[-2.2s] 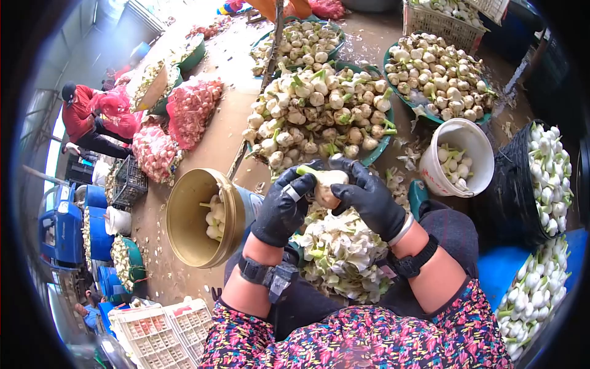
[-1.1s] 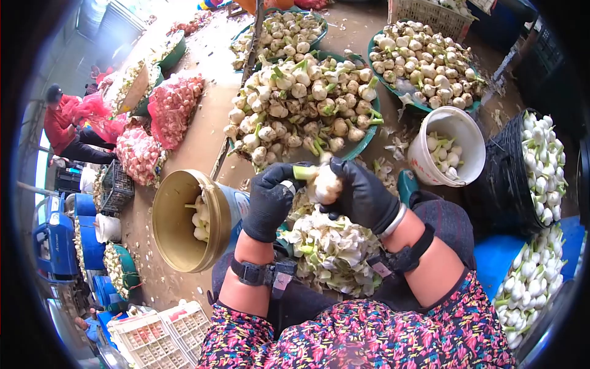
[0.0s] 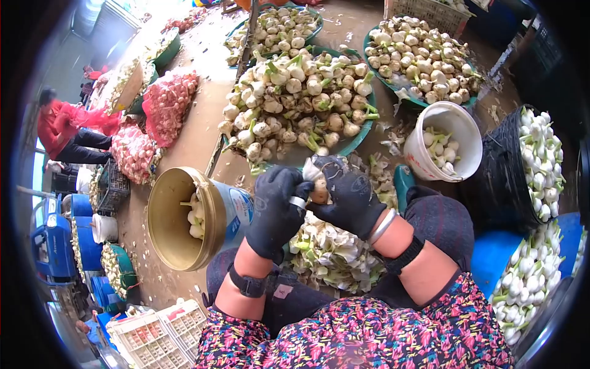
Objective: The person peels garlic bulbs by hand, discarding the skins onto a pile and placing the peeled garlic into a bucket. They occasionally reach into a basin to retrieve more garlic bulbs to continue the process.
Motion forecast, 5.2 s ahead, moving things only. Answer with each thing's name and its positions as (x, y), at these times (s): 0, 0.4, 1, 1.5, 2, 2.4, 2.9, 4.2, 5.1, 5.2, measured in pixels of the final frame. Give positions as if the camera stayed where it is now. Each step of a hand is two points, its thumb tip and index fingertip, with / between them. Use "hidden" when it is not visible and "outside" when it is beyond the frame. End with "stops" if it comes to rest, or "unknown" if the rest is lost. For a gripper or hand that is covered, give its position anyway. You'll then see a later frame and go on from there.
garlic bulb with green stem: (317, 183) (321, 173) (301, 173) (291, 154) hidden hidden hidden hidden hidden hidden
garlic bulb with green stem: (322, 151) (322, 151) (322, 151) (322, 151) (322, 151) (326, 148) (326, 157) (316, 173) (300, 189) (281, 166)
left hand: (306, 186)/(302, 184) (278, 181)/(281, 155) (279, 174)/(284, 160) (266, 167)/(277, 149) (241, 161)/(247, 150) (329, 153)/(327, 142) (295, 158)/(303, 140) (297, 178)/(301, 162) (281, 179)/(289, 175) (259, 167)/(270, 160)
right hand: (314, 197)/(315, 159) (325, 169)/(319, 152) (331, 232)/(322, 218) (337, 162)/(341, 162) (370, 132)/(368, 125) (375, 129)/(371, 123) (327, 161)/(332, 139) (319, 167)/(317, 148) (320, 195)/(318, 179) (325, 212)/(320, 197)

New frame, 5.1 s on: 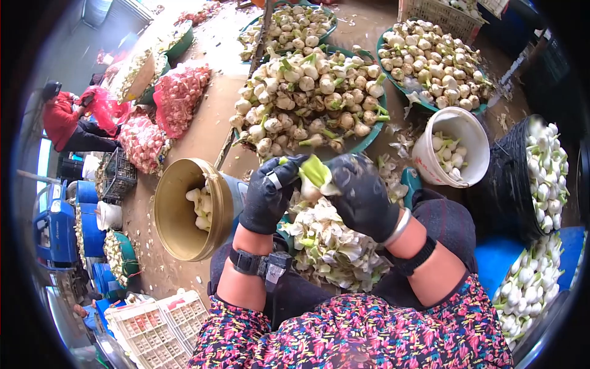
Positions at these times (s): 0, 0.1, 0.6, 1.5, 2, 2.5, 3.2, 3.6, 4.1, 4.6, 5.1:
garlic bulb with green stem: (312, 184) (294, 161) (232, 152) hidden hidden hidden hidden hidden hidden hidden hidden
garlic bulb with green stem: (315, 140) (315, 140) (315, 140) (335, 137) (336, 156) (342, 158) (330, 201) (336, 180) (298, 153) (195, 186) hidden
left hand: (292, 174)/(300, 171) (270, 161)/(282, 156) (209, 165)/(209, 147) (340, 142)/(336, 137) (319, 164)/(330, 153) (313, 164)/(315, 146) (317, 175)/(321, 160) (318, 176)/(325, 163) (271, 150)/(283, 147) (248, 156)/(251, 143) (302, 162)/(300, 152)
right hand: (330, 192)/(329, 176) (333, 209)/(329, 194) (340, 183)/(346, 172) (392, 127)/(389, 121) (324, 175)/(334, 140) (330, 169)/(338, 145) (331, 170)/(319, 186) (341, 157)/(327, 165) (369, 168)/(359, 164) (345, 176)/(350, 178) (353, 181)/(345, 162)

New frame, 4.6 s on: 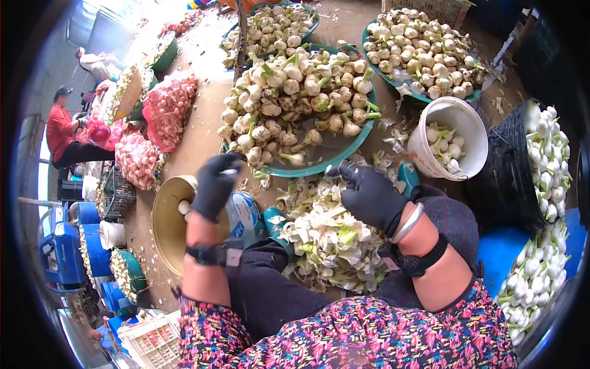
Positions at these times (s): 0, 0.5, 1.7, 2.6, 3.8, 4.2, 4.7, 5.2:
garlic bulb with green stem: (296, 160) (299, 157) (320, 177) (321, 188) (263, 169) (185, 208) hidden hidden
garlic bulb with long stem: (313, 138) (313, 138) (313, 138) (313, 138) (313, 138) (313, 138) (313, 142) (309, 186)
left hand: (235, 172)/(236, 158) (294, 168)/(291, 158) (299, 184)/(303, 163) (296, 195)/(302, 172) (233, 175)/(237, 158) (248, 174)/(251, 156) (301, 155)/(302, 147) (295, 193)/(299, 174)
right hand: (332, 187)/(338, 188) (342, 191)/(333, 171) (316, 188)/(318, 161) (325, 165)/(314, 181) (369, 155)/(359, 151) (333, 209)/(330, 207) (336, 180)/(335, 154) (305, 201)/(310, 154)

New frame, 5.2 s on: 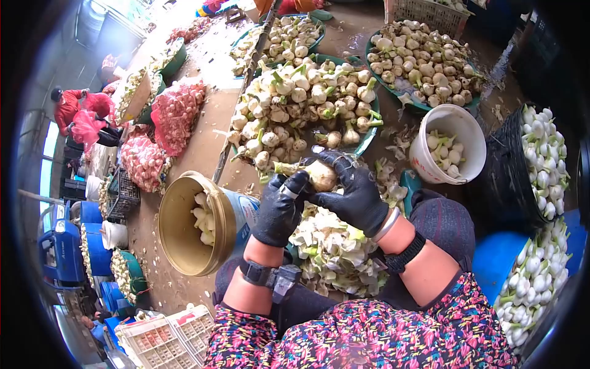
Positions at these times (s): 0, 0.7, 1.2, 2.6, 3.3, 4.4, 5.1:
garlic bulb with long stem: (320, 176) (338, 188) (334, 189) (306, 167) (253, 158) hidden hidden
large garlic bulb with green stem: (333, 139) (333, 139) (333, 139) (333, 139) (333, 139) (324, 134) (350, 162)
left hand: (304, 190)/(308, 172) (310, 188)/(312, 177) (307, 190)/(311, 169) (279, 169)/(292, 164) (234, 177)/(232, 168) (314, 149)/(316, 138) (289, 186)/(294, 183)
right hand: (314, 196)/(319, 152) (337, 163)/(326, 183) (331, 177)/(322, 173) (333, 184)/(335, 174) (331, 220)/(335, 217) (351, 170)/(360, 137) (341, 172)/(339, 155)

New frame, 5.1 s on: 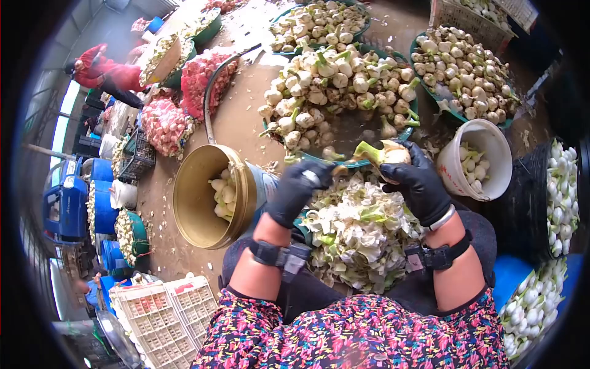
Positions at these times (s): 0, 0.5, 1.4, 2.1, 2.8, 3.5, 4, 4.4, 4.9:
large garlic bulb with green stem: (393, 159) (355, 174) (372, 190) (373, 186) (373, 181) (325, 155) (229, 174) (229, 174) hidden
small garlic bulb with green stem: (329, 153) (329, 153) (329, 153) (329, 153) (329, 153) (329, 153) (329, 153) (341, 159) (364, 172)
left hand: (327, 172)/(332, 169) (338, 169)/(347, 166) (348, 178)/(352, 174) (350, 182)/(354, 169) (349, 179)/(352, 160) (294, 149)/(314, 141) (284, 148)/(287, 135) (330, 161)/(337, 156) (348, 181)/(356, 170)
right hand: (387, 168)/(385, 149) (347, 196)/(358, 150) (374, 172)/(356, 174) (371, 201)/(363, 162) (383, 167)/(369, 166) (398, 198)/(397, 195) (370, 219)/(369, 211) (377, 195)/(380, 184) (358, 185)/(366, 156)

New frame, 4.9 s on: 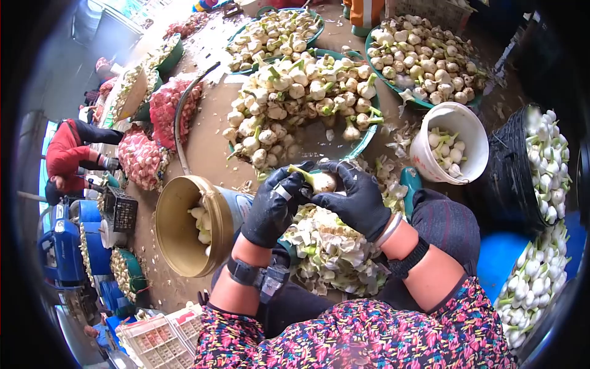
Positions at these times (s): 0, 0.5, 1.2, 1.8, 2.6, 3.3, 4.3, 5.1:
small garlic bulb with green stem: (322, 183) (326, 184) (328, 214) (328, 196) (319, 177) hidden hidden hidden
left hand: (306, 195)/(312, 184) (311, 200)/(315, 188) (307, 199)/(315, 184) (308, 195)/(312, 178) (307, 185)/(311, 172) (288, 165)/(282, 157) (304, 185)/(310, 170) (312, 190)/(316, 178)
right hand: (316, 198)/(320, 167) (319, 202)/(322, 168) (325, 189)/(319, 216) (331, 174)/(318, 189) (347, 237)/(350, 231) (341, 219)/(335, 206) (314, 198)/(320, 157) (320, 194)/(325, 162)

